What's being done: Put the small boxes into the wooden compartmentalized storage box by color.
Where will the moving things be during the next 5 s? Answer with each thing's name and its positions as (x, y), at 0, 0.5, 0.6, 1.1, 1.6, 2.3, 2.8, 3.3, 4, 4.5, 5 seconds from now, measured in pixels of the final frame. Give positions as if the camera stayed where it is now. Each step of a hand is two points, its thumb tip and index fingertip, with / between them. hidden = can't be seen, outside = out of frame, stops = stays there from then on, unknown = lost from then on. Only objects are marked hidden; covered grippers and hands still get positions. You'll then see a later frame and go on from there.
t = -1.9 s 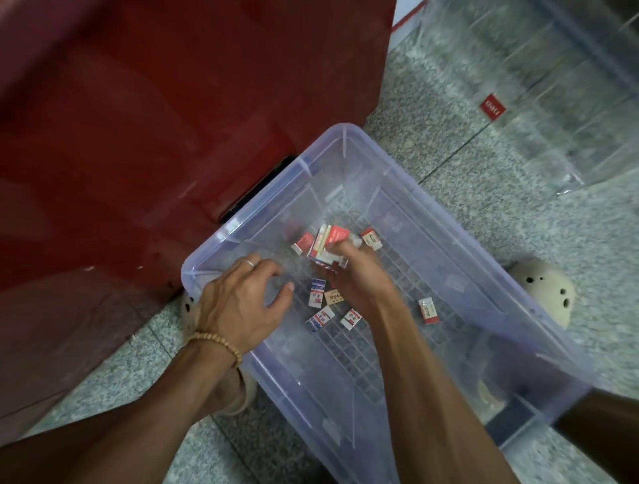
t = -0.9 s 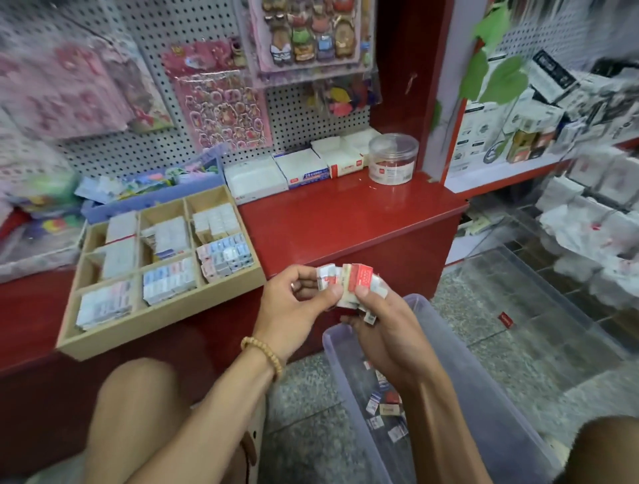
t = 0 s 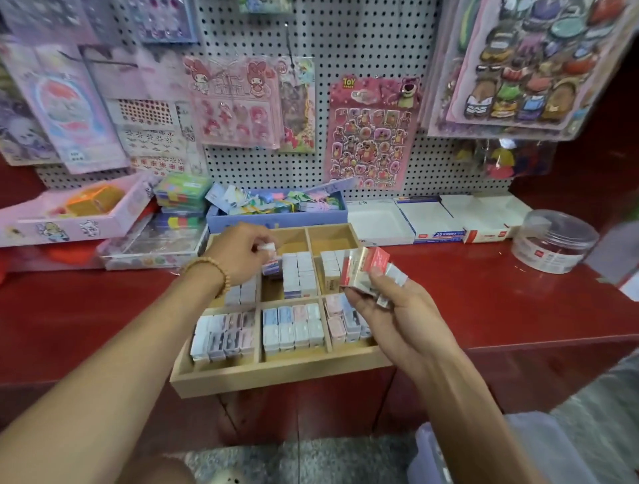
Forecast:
bunch of small eraser boxes: (371, 271) (369, 271) (371, 270) (363, 266) (307, 231) (291, 224) (290, 228) (349, 238) (403, 277) (381, 266) (315, 237)
small blue and white box: (269, 255) (275, 263) (275, 266) stops
small red and white box: hidden hidden hidden hidden (283, 231) (223, 232) (226, 239) hidden hidden hidden hidden
small beige box: (361, 265) (357, 264) (359, 262) (352, 260) (292, 226) (273, 223) (272, 227) (326, 235) (336, 277) (332, 276) hidden
small red and white box: (377, 261) (376, 262) (379, 261) (369, 256) (309, 222) (290, 217) (289, 221) (346, 231) (391, 273) (368, 262) (271, 226)
left hand: (270, 250)/(278, 248) (280, 258)/(283, 254) (277, 262)/(283, 254) (275, 265)/(278, 245) (289, 228)/(291, 217) (225, 237)/(225, 227) (232, 217)/(230, 200) (326, 238)/(342, 221) (338, 279)/(342, 268) (341, 254)/(344, 249) (270, 223)/(270, 217)
right hand: (367, 268)/(355, 258) (367, 268)/(353, 260) (372, 267)/(355, 260) (361, 262)/(348, 255) (298, 229)/(290, 223) (280, 226)/(278, 224) (282, 230)/(277, 227) (336, 239)/(329, 227) (381, 281)/(381, 274) (357, 272)/(360, 264) (296, 238)/(297, 241)

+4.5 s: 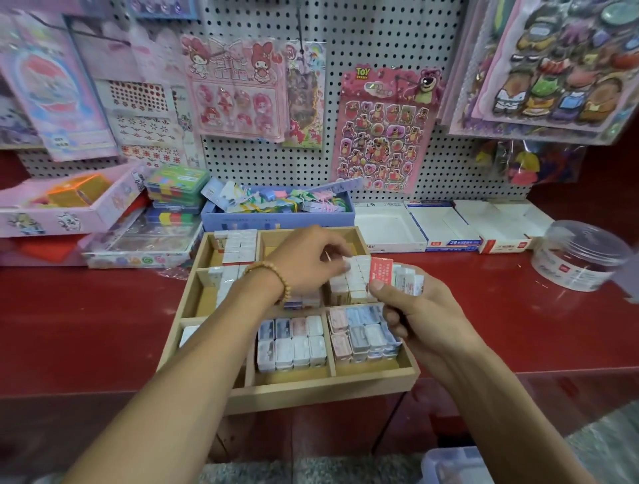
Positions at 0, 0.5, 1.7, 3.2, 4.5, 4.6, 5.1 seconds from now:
bunch of small eraser boxes: (395, 278) (321, 242) (286, 239) (271, 236) hidden hidden hidden
small red and white box: (380, 272) (271, 227) hidden hidden hidden hidden hidden
small red and white box: hidden (306, 239) (271, 241) hidden hidden hidden hidden
small white wrapped box: hidden hidden (301, 238) (273, 231) (218, 279) (218, 279) hidden
left hand: (349, 262)/(352, 256) (270, 224)/(271, 217) (243, 207)/(249, 220) (257, 221)/(263, 214) (204, 282)/(218, 284) (206, 281)/(217, 285) (277, 260)/(280, 251)
right hand: (367, 284)/(370, 275) (299, 242)/(300, 245) (269, 240)/(273, 250) (270, 239)/(258, 229) (315, 230)/(306, 226) (316, 233)/(308, 228) (354, 239)/(346, 235)

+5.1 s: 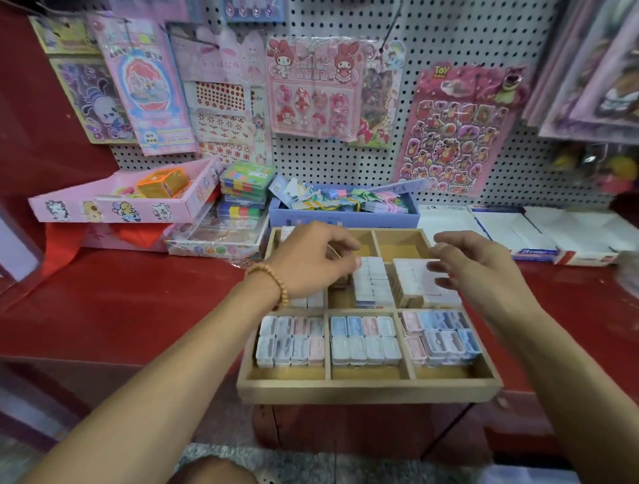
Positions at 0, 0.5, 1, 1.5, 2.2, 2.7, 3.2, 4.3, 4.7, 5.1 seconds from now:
left hand: (359, 259)/(360, 250) (577, 465)/(596, 474) outside outside outside outside outside outside outside outside
right hand: (438, 243)/(429, 238) outside outside outside outside outside outside outside outside outside

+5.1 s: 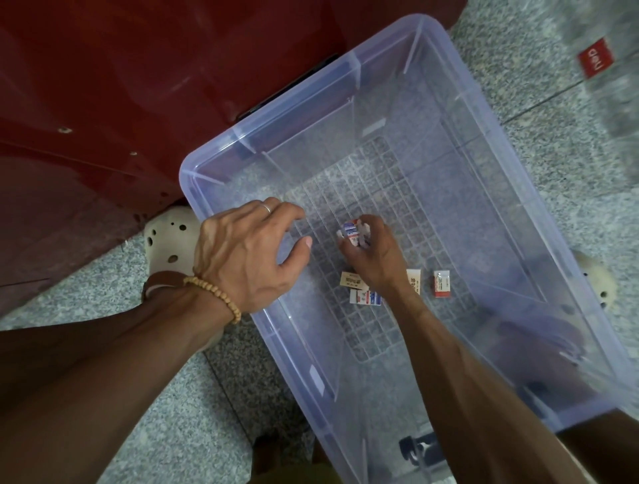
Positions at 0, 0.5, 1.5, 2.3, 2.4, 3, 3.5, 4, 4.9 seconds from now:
left hand: (308, 232)/(302, 215) (315, 223)/(308, 192) unknown
right hand: (341, 234)/(358, 219) (374, 214)/(331, 218) unknown

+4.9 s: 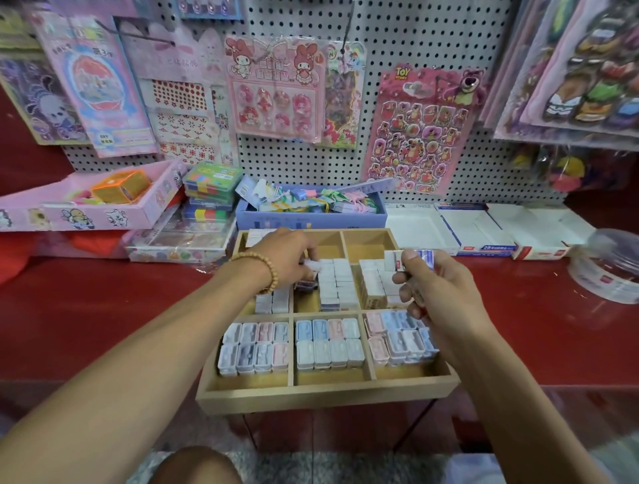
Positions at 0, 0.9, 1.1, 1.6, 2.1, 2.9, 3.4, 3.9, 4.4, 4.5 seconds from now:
bunch of small eraser boxes: (413, 262) (392, 276) (382, 276) hidden hidden hidden hidden hidden hidden hidden
small blue and white box: (310, 269) (311, 281) (312, 282) hidden hidden hidden hidden hidden hidden hidden
small blue and white box: (415, 259) (393, 273) (379, 273) (354, 272) (303, 280) (309, 281) stops
small red and white box: hidden hidden hidden hidden (378, 292) (378, 280) (325, 258) (242, 247) (255, 249) (254, 248)
left hand: (314, 270)/(316, 260) (311, 280)/(312, 276) (316, 272)/(313, 271) (351, 277)/(352, 267) (303, 278)/(306, 270) (313, 272)/(315, 266) (317, 253)/(321, 245) (240, 233)/(248, 228) (259, 245)/(264, 236) (259, 245)/(264, 236)
right hand: (405, 249)/(399, 262) (388, 269)/(381, 274) (379, 272)/(370, 276) (356, 276)/(347, 277) (379, 297)/(379, 272) (378, 285)/(388, 277) (330, 264)/(334, 256) (339, 237)/(339, 226) (346, 231)/(340, 223) (348, 232)/(341, 226)

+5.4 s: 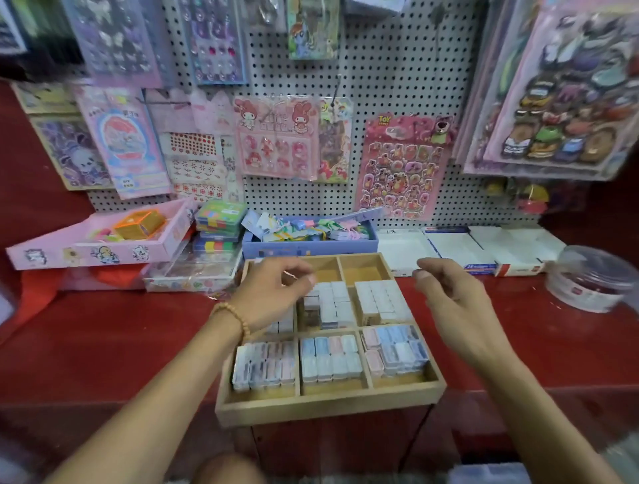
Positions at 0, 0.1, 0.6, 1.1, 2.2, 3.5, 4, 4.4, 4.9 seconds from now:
left hand: (314, 276)/(318, 272) (346, 305)/(355, 303) outside outside outside outside stops
right hand: (419, 271)/(413, 261) (447, 289)/(438, 278) outside outside outside outside outside outside outside

